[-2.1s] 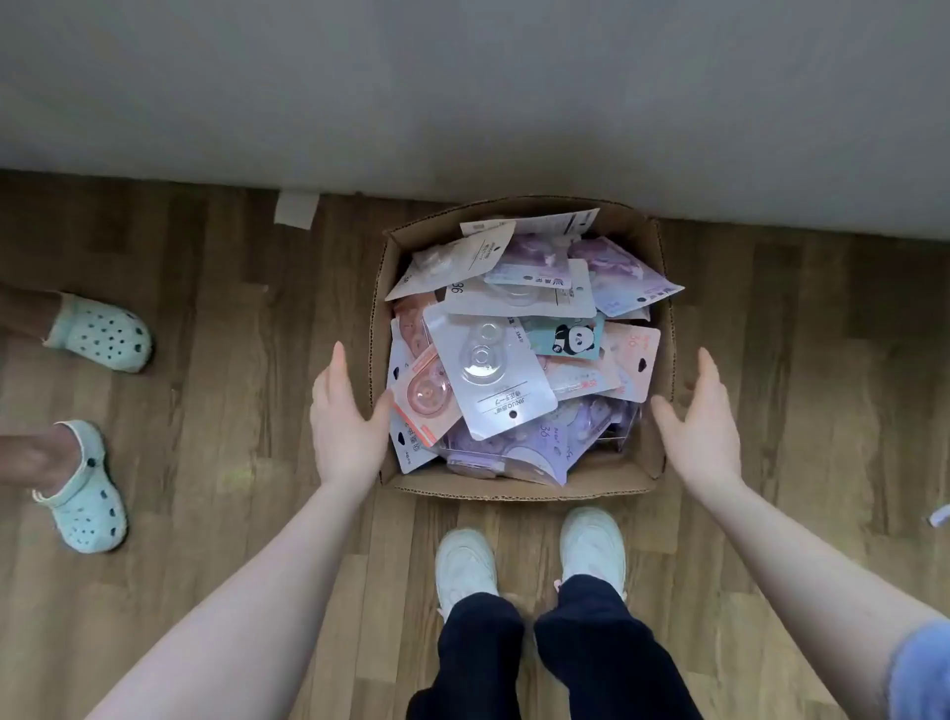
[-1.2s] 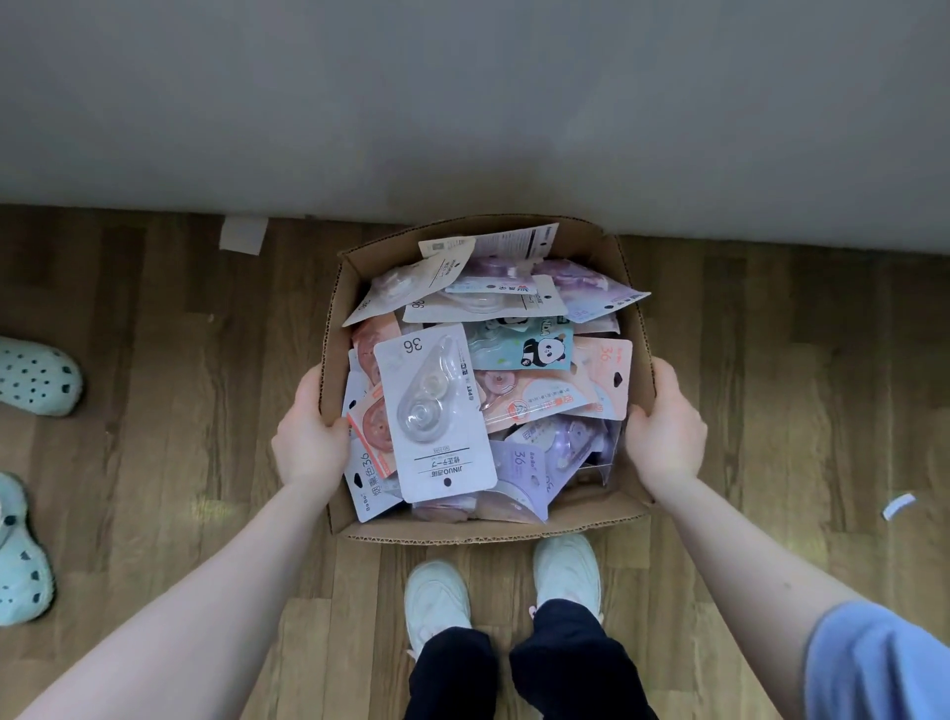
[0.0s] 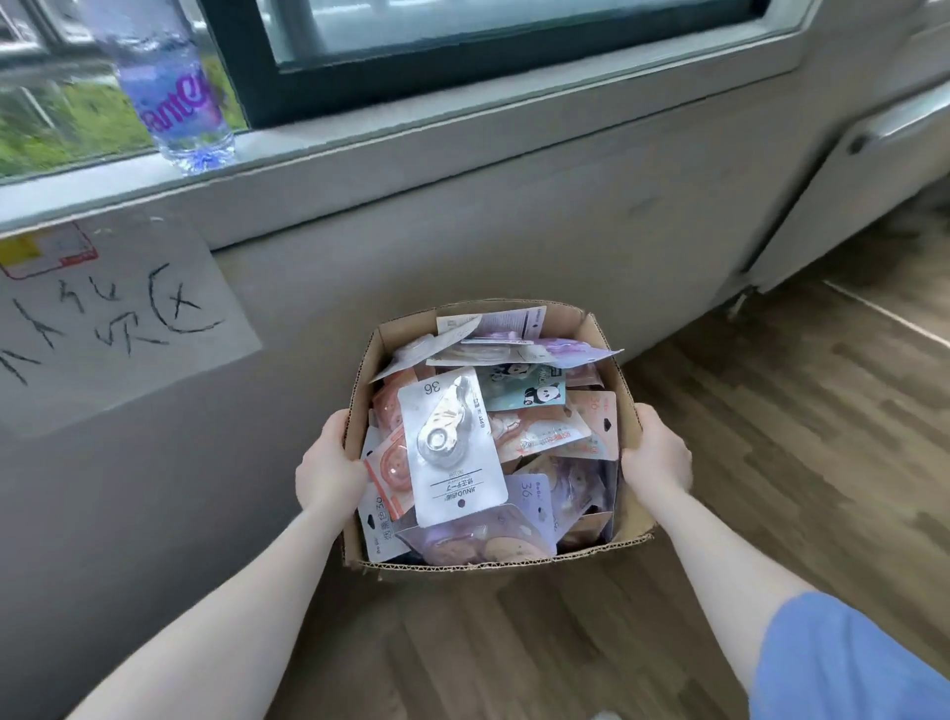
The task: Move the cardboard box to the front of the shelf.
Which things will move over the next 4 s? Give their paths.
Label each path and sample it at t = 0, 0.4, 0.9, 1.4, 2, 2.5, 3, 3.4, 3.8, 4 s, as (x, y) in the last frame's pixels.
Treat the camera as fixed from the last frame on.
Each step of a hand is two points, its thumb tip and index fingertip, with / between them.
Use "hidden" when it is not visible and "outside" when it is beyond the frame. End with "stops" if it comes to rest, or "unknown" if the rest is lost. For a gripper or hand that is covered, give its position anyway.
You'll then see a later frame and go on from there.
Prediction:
open cardboard box: (494, 438) (692, 402) (908, 385) outside outside outside outside outside outside outside
left hand: (358, 457)/(358, 413) (557, 382)/(565, 345) (747, 334)/(772, 305) (843, 283)/(871, 263) outside outside outside outside outside outside
right hand: (621, 434)/(622, 414) (849, 431)/(841, 409) outside outside outside outside outside outside outside outside

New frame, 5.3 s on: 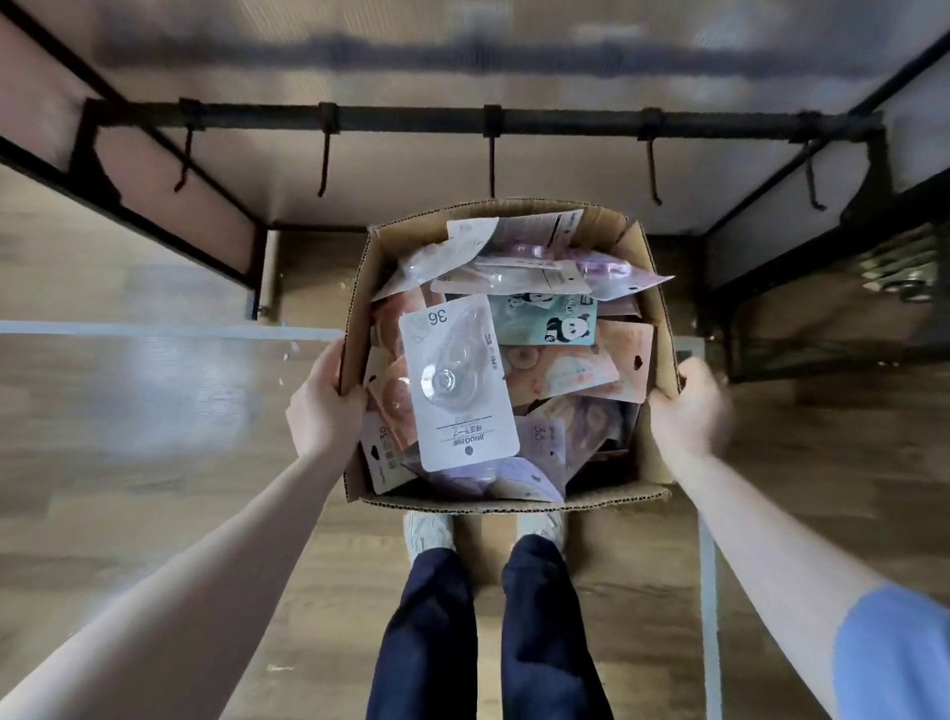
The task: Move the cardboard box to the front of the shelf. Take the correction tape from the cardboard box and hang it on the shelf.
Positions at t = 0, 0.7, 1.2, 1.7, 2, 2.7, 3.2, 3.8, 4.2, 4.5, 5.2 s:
white correction tape pack: (457, 382) (457, 382) (457, 382) (451, 365) (450, 363) (418, 336) (367, 251) hidden hidden hidden hidden
teal panda correction tape pack: (542, 319) (542, 319) (542, 319) (542, 319) (526, 350) (557, 364) (569, 287) (615, 13) outside hidden hidden
left hand: (356, 393)/(354, 337) (389, 369)/(389, 340) (398, 366)/(382, 359) (444, 389)/(431, 414) (457, 390)/(434, 414) (408, 370)/(399, 361) (348, 257)/(353, 266) outside unknown
right hand: (664, 391)/(672, 379) (589, 377)/(600, 371) (593, 363)/(601, 343) (547, 323)/(549, 331) (527, 334)/(535, 333) (570, 348)/(577, 349) (586, 240)/(588, 245) outside unknown

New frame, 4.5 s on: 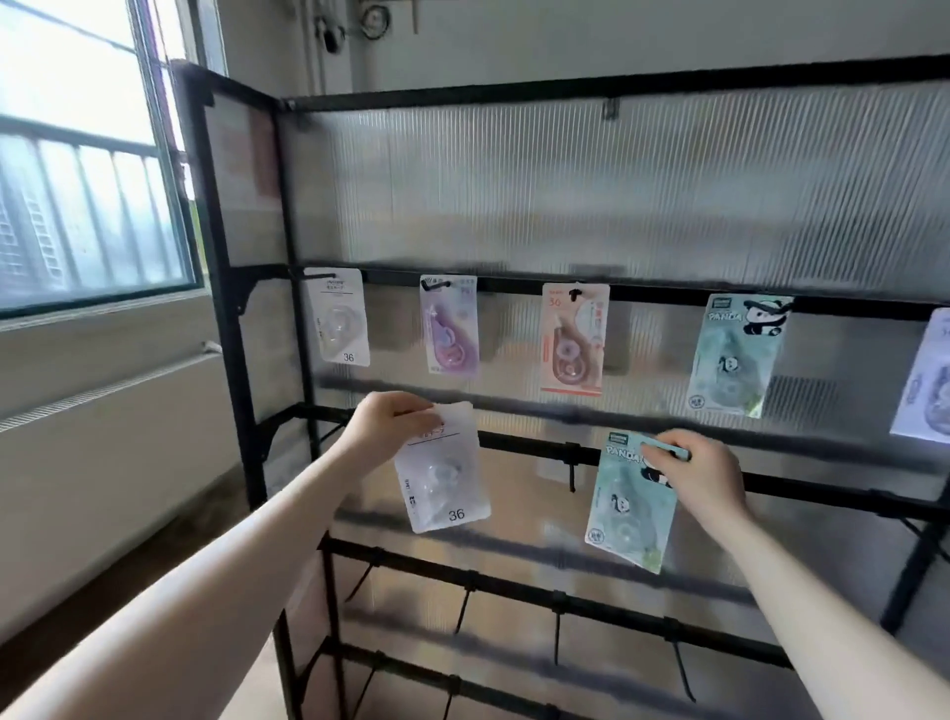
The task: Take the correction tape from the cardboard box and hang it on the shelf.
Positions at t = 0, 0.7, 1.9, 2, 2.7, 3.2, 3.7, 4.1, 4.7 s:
white correction tape pack: (441, 468) (335, 352) (318, 319) (320, 326) (333, 322) (322, 319) stops
teal panda correction tape pack: (634, 500) (500, 413) (465, 411) (468, 415) (488, 421) (573, 431) (692, 436) (758, 407) (790, 368)
left hand: (439, 419)/(440, 420) (326, 296)/(321, 291) (294, 261)/(295, 259) (294, 262)/(300, 259) (307, 271)/(307, 259) (317, 320)/(297, 306) (461, 374)/(431, 338) (509, 375)/(481, 342) (550, 388)/(516, 356)
right hand: (642, 445)/(646, 446) (511, 363)/(517, 358) (475, 365)/(476, 364) (477, 368)/(481, 365) (503, 375)/(500, 375) (578, 377)/(580, 377) (693, 371)/(697, 371) (770, 337)/(770, 339) (793, 292)/(783, 293)

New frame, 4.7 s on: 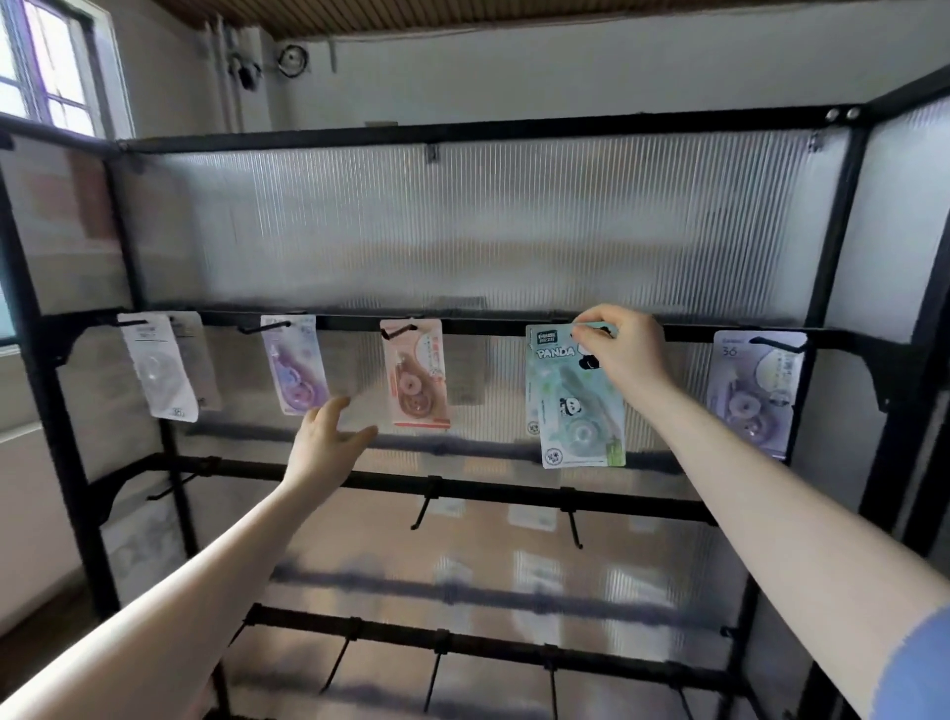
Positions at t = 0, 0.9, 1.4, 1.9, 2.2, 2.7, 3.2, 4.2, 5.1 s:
teal panda correction tape pack: (580, 396) (557, 391) (561, 389) stops
left hand: (375, 428)/(347, 395) (375, 430)/(344, 398) (380, 433)/(351, 402) (383, 482)/(350, 445) (332, 525)/(301, 485) (237, 647)/(225, 603) outside outside outside
right hand: (576, 324)/(570, 325) (576, 336)/(576, 335) (594, 346)/(609, 326) (587, 439)/(598, 422) (517, 490)/(529, 464) (412, 620)/(434, 588) outside outside outside

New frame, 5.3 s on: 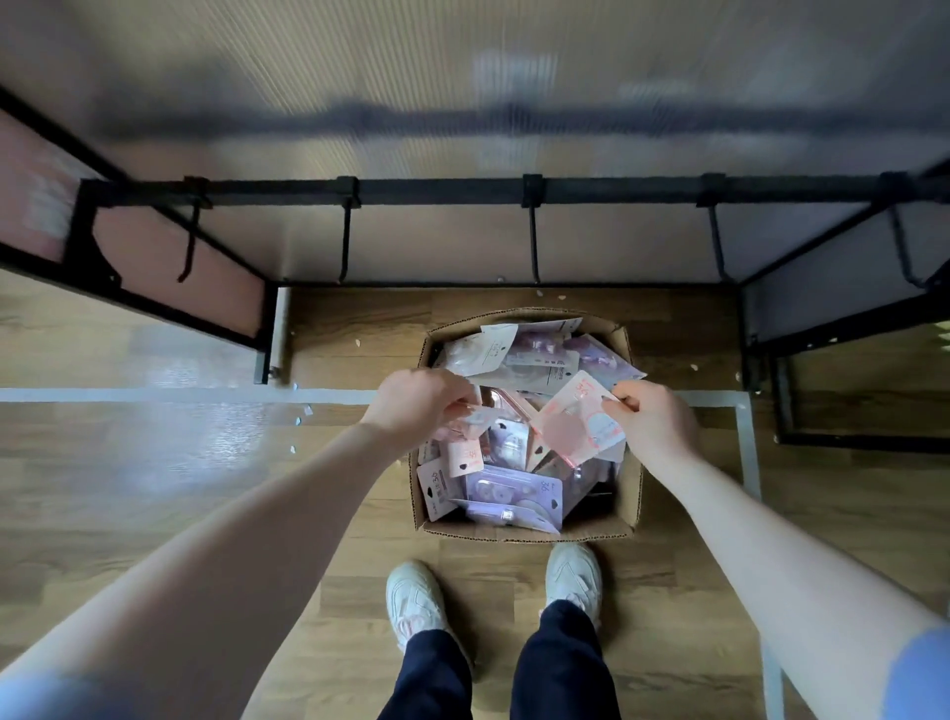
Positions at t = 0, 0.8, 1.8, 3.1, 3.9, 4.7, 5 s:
pink correction tape pack: (463, 425) outside hidden hidden hidden hidden hidden

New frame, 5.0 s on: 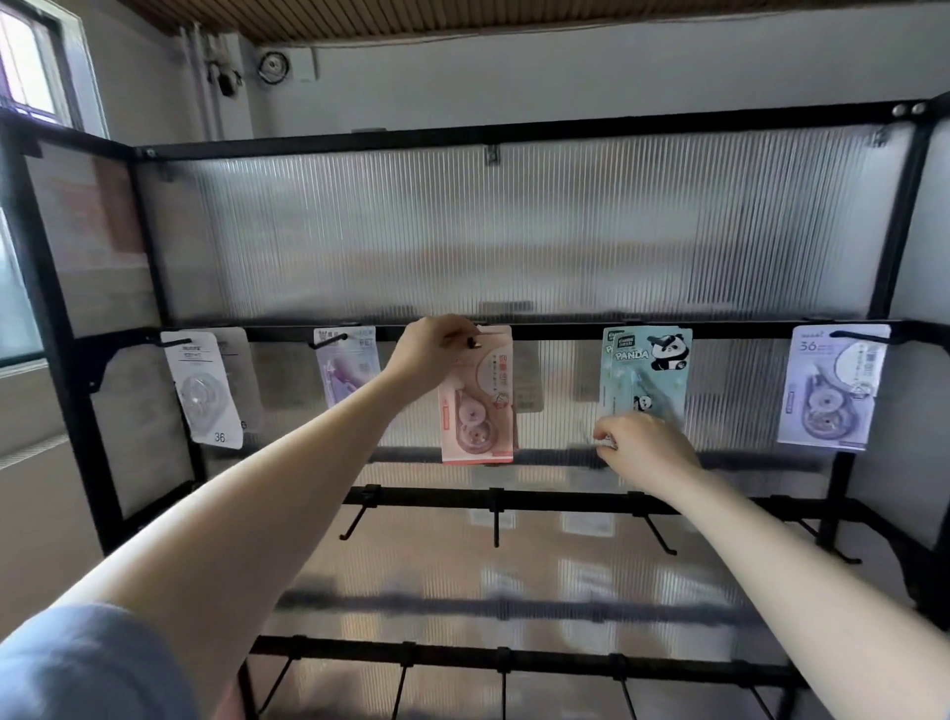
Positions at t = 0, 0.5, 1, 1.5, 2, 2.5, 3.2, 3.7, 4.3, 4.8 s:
left hand: (460, 336)/(476, 331) (453, 342)/(459, 316) (432, 479)/(415, 433) (436, 672)/(420, 614) outside outside outside outside outside outside
right hand: (596, 436)/(594, 433) (607, 448)/(609, 453) (597, 491)/(599, 476) (593, 668)/(596, 638) outside outside outside outside outside outside

